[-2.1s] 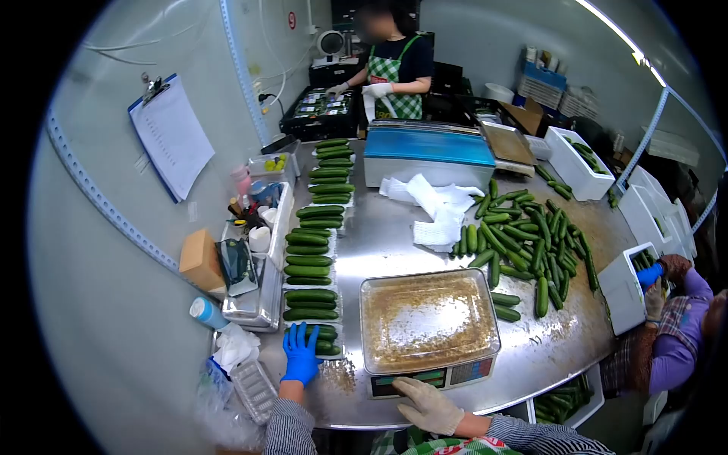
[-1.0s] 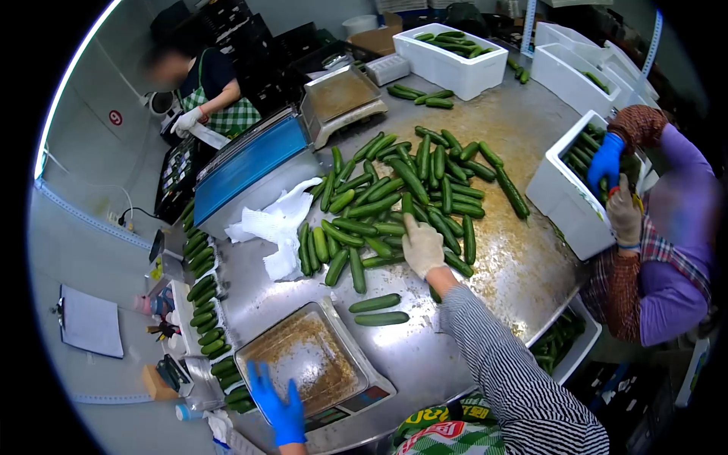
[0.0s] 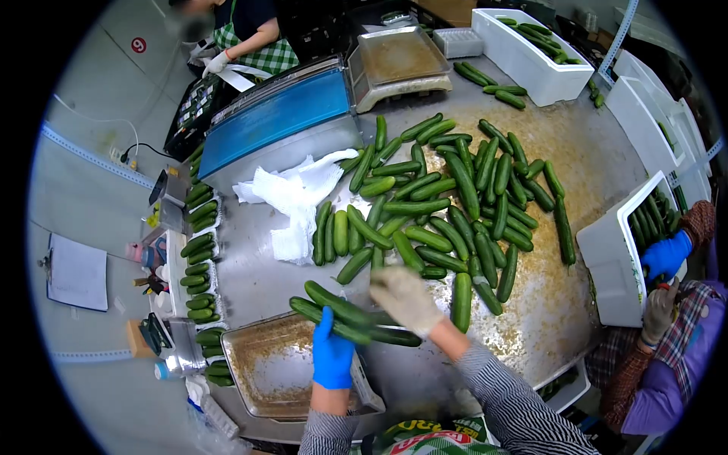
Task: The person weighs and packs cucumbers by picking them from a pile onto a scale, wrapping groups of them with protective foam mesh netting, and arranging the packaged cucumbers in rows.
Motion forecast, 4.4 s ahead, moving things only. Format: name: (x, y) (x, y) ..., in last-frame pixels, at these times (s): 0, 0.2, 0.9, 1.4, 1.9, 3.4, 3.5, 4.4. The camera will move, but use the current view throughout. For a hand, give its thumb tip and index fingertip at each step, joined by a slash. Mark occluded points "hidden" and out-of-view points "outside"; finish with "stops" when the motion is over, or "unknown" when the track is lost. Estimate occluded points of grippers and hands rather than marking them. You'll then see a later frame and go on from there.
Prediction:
long dark green cucumber: (326, 320) (285, 333) (263, 359) (268, 365) stops
slender curved cucumber: hidden (377, 213) (280, 363) (281, 355) stops
thick green cucumber: (339, 305) (306, 326) (295, 349) stops
straight green cucumber: (384, 320) (384, 320) (384, 320) (390, 321) (315, 359) (310, 351) stops
left hand: (320, 308)/(332, 296) (288, 327)/(297, 315) (277, 371)/(249, 358) (265, 375)/(240, 365) (242, 397)/(226, 390) (328, 362)/(303, 339) (319, 360)/(294, 338) (319, 365)/(294, 345)
right hand: (372, 290)/(377, 276) (374, 242)/(378, 226) (367, 261)/(370, 248) (405, 331)/(407, 322) (327, 395)/(327, 382) (394, 344)/(397, 331) (391, 323)/(394, 314) (413, 317)/(422, 306)

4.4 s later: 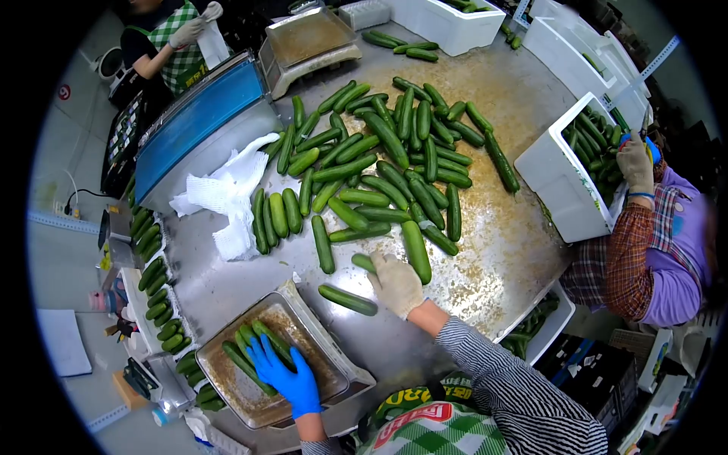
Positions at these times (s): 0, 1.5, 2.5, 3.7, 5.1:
curved dark cucumber: (347, 299) (320, 363) (291, 340) stops
clear plastic tray: (228, 446) (228, 446) (223, 442) (203, 420) (248, 428)
white foam mesh sheet: (235, 241) (235, 241) (235, 241) (235, 241) (346, 352)
stout light green cucumber: (369, 265) (339, 299) (339, 299) (334, 296) hidden
short green cucumber: hidden (361, 292) (361, 292) (348, 286) hidden
left hand: (292, 351)/(261, 337) (298, 398)/(308, 386) (238, 442)/(238, 444) (234, 446)/(234, 451) (264, 454)/(261, 453)
right hand: (368, 275)/(374, 262) (300, 393)/(290, 353) (369, 375)/(369, 361) (326, 320)/(326, 295) (357, 377)/(357, 357)

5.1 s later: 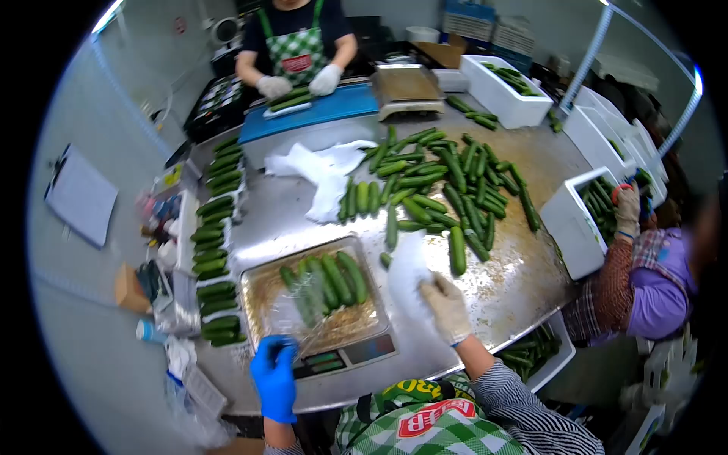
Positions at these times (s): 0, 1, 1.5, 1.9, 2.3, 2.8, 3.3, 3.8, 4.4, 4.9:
long dark green cucumber: (296, 291) (296, 291) (296, 291) (296, 291) (296, 291) (296, 291) (296, 291) (296, 291) (295, 292) (269, 287)
thick green cucumber: (323, 282) (323, 282) (323, 282) (319, 281) (318, 267) (280, 336) (273, 335) (287, 334) (296, 337) (296, 337)
straight green cucumber: (338, 280) (338, 280) (331, 268) (327, 269) (330, 256) (288, 322) (280, 321) (289, 319) (301, 324) (301, 324)
curved dark cucumber: (354, 276) (350, 270) (343, 258) (327, 273) (311, 289) (291, 308) (281, 305) (287, 305) (295, 309) (295, 309)
clear plastic tray: (298, 313) (254, 371) (237, 362) (266, 339) (274, 333) (286, 329) (276, 330) (291, 323) (299, 331) (299, 331)
white foam mesh sheet: (408, 276) (262, 363) (247, 355) (279, 329) (286, 324) (290, 322) (280, 325) (294, 323) (306, 333) (306, 333)
left hand: (294, 350)/(293, 346) (266, 394)/(258, 381) (253, 386)/(244, 375) (260, 357)/(263, 347) (268, 354)/(269, 344) (279, 351)/(281, 339) (282, 357)/(262, 342) (272, 320)/(252, 298) (266, 298)/(259, 276) (251, 305)/(246, 291)
right hand: (420, 284)/(418, 278) (350, 297)/(349, 273) (317, 291)/(338, 252) (326, 305)/(327, 253) (314, 293)/(328, 246) (284, 326)/(283, 303) (281, 321)/(276, 296) (291, 334)/(292, 302) (305, 264)/(309, 258) (303, 268)/(302, 284)

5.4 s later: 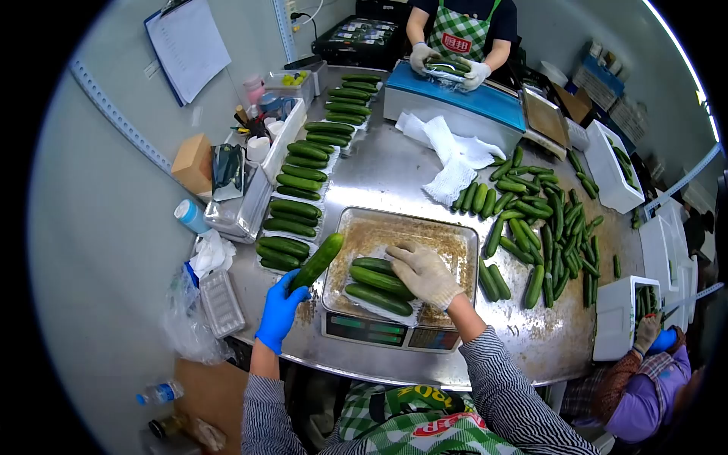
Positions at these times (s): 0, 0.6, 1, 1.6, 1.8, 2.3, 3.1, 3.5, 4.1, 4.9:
long dark green cucumber: (316, 263) (361, 231) (372, 223) (402, 249) (398, 260) (394, 261) (309, 271) (274, 293) (280, 281) (289, 249)
slender curved cucumber: (381, 281) (386, 286) (394, 273) (399, 274) (399, 274) (396, 275) (301, 290) (264, 307) hidden hidden
thick green cucumber: (378, 299) (381, 302) (393, 287) (396, 288) (396, 288) (394, 289) hidden hidden hidden hidden
curved dark cucumber: (373, 265) (385, 269) (394, 254) (400, 262) hidden hidden hidden hidden hidden hidden
clear plastic tray: (379, 293) (382, 295) (393, 282) (398, 281) (398, 281) (394, 280) (303, 289) (267, 306) (272, 292) (285, 257)
white foam mesh sheet: (378, 297) (381, 299) (391, 287) (398, 286) (398, 286) (393, 286) (306, 296) (272, 312) (278, 298) (289, 264)
left hand: (305, 288)/(302, 269) (351, 255)/(353, 247) (361, 246)/(368, 239) (370, 256)/(380, 230) (358, 257)/(363, 235) (353, 254)/(362, 245) (275, 264)/(282, 259) (248, 286)/(254, 286) (286, 318)/(281, 288) (294, 284)/(287, 252)
right hand: (395, 264)/(393, 252) (430, 284)/(434, 268) (425, 268)/(423, 248) (424, 258)/(421, 238) (424, 272)/(419, 250) (433, 269)/(438, 250) (340, 277)/(346, 260) (286, 298)/(293, 286) (271, 320)/(286, 284) (305, 348)/(306, 310)

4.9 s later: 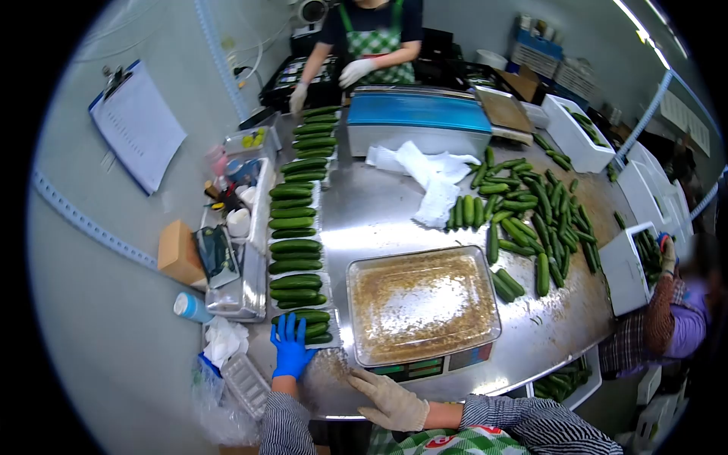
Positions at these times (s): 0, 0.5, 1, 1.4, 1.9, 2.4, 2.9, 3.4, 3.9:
plump dark green cucumber: hidden hidden hidden (567, 200) (540, 216) (536, 214) (532, 203) (551, 216) (545, 232)
long green cucumber: hidden hidden hidden hidden (577, 205) (531, 217) (529, 218) (548, 229) (535, 239)
medium green cucumber: hidden hidden (572, 163) (572, 163) (572, 163) (572, 163) (559, 162) (562, 170) (571, 184)
small green cucumber: hidden hidden hidden (572, 158) (572, 158) (572, 158) (557, 157) (565, 164) (574, 174)
right hand: (363, 411)/(351, 377) (487, 352)/(491, 321) unknown

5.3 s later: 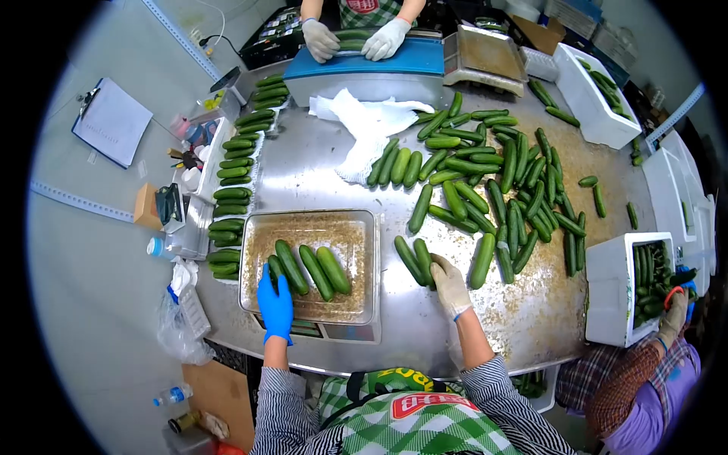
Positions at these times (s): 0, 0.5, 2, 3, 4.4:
stout light green cucumber: (424, 263) (344, 288) (289, 291) (301, 322) (328, 295)
small green cucumber: (276, 273) (251, 282) stops
left hand: (281, 278)/(265, 264) (241, 303)/(240, 292) (290, 294)/(302, 276) (300, 311)/(320, 298) (335, 322)/(325, 296)
right hand: (431, 265)/(431, 255) (347, 307)/(363, 275) (286, 309)/(301, 280) (300, 294)/(292, 299) (321, 294)/(341, 271)

